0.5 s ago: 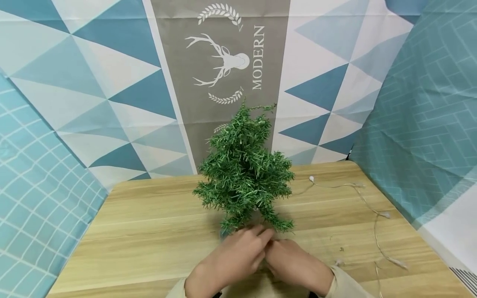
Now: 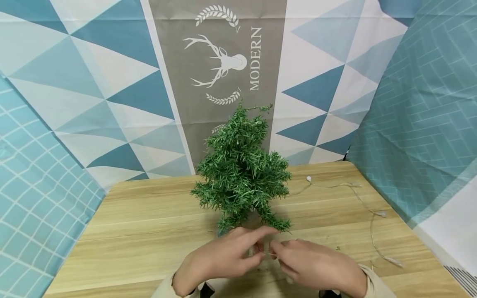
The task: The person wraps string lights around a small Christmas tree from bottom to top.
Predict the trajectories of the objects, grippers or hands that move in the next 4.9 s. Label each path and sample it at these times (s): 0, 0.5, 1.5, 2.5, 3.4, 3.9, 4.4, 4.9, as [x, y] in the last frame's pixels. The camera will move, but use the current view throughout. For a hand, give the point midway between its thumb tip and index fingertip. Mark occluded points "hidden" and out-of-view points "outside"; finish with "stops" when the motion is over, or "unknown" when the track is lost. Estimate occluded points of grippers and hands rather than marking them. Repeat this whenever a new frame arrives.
string lights with small white bulbs: [268, 251] [275, 242] [275, 244] [239, 241] [286, 216] [302, 211] [306, 198] [310, 181]
left hand: [269, 247] [243, 251] [261, 270] [229, 250] [212, 219] [224, 227] [226, 233] [218, 234]
right hand: [273, 264] [301, 248] [278, 248] [240, 261] [310, 223] [329, 214] [330, 196] [341, 159]

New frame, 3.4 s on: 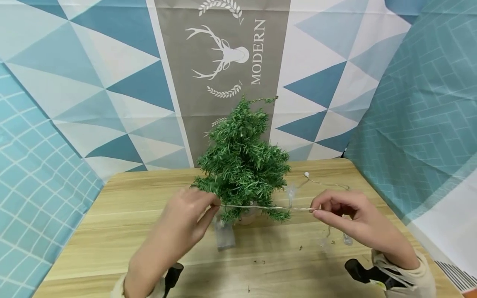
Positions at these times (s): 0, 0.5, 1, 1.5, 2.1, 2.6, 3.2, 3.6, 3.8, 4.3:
string lights with small white bulbs: [287, 209] [303, 204] [306, 191] [309, 174] [307, 159] [291, 139] [286, 133] [280, 127] [278, 122] [259, 121]
left hand: [215, 212] [227, 220] [228, 226] [220, 227] [225, 236] [213, 233] [184, 135] [191, 80] [204, 71] [235, 110]
right hand: [313, 215] [331, 207] [332, 189] [342, 154] [321, 127] [296, 113] [282, 97] [272, 88] [264, 86] [243, 90]

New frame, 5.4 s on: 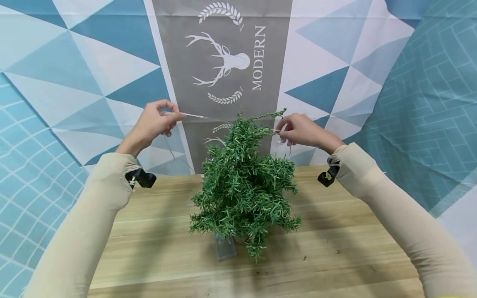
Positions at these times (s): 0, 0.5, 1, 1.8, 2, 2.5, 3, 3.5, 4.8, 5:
string lights with small white bulbs: [205, 120] [194, 134] [180, 148] [149, 176] [143, 195] [155, 208] [163, 209] [178, 220] [201, 243] [218, 240]
left hand: [175, 114] [146, 129] [123, 141] [114, 168] [118, 177] [143, 195] [153, 193] [173, 203] [173, 215] [183, 217]
right hand: [275, 133] [281, 143] [266, 151] [277, 149] [301, 148] [246, 233] [182, 271] [176, 251] [214, 274] [240, 263]

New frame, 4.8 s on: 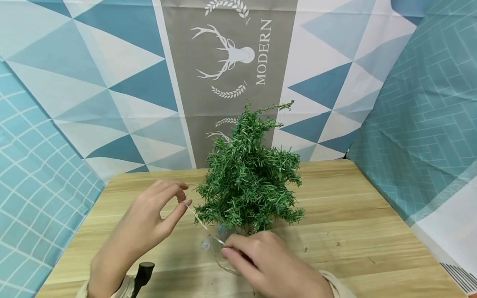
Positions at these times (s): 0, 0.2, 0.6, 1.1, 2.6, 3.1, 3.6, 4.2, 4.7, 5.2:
string lights with small white bulbs: [209, 232] [225, 229] [247, 234] [261, 218] [296, 209] [309, 202] [308, 185] [314, 169] [324, 157] [333, 149]
left hand: [180, 205] [190, 208] [202, 210] [204, 201] [245, 211] [237, 206] [235, 207] [238, 205] [234, 214] [217, 229]
right hand: [222, 261] [247, 250] [275, 247] [294, 225] [310, 201] [318, 198] [328, 166] [346, 136] [351, 122] [341, 113]

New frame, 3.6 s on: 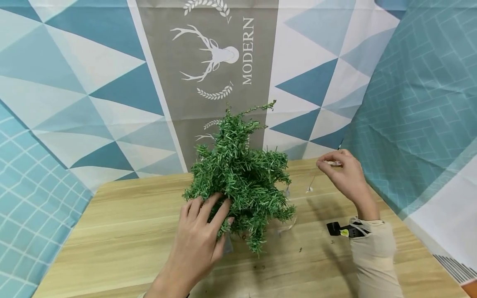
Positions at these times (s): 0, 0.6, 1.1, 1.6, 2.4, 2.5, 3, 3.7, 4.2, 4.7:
string lights with small white bulbs: [298, 184] [302, 168] [311, 154] [320, 146] [286, 126] [279, 122] [256, 112] [229, 105] [227, 109] [220, 114]
left hand: [224, 214] [227, 212] [223, 222] [205, 241] [145, 146] [147, 138] [177, 108] [213, 122] [212, 116] [190, 108]
right hand: [316, 163] [331, 133] [336, 118] [325, 110] [277, 88] [272, 87] [244, 83] [225, 84] [226, 93] [263, 125]

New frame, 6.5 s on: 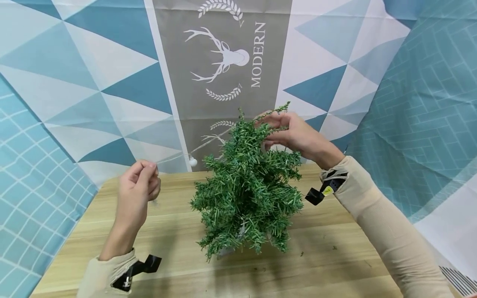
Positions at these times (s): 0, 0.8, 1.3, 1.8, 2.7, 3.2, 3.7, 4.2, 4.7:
string lights with small white bulbs: [194, 157] [189, 158] [181, 190] [197, 206] [220, 214] [226, 236] [247, 233] [263, 210] [268, 200]
left hand: [148, 170] [146, 160] [130, 197] [162, 215] [219, 250] [225, 239] [228, 218] [225, 212] [225, 212]
right hand: [255, 128] [261, 131] [262, 139] [314, 152] [211, 287] [228, 272] [263, 276] [319, 216] [315, 168]

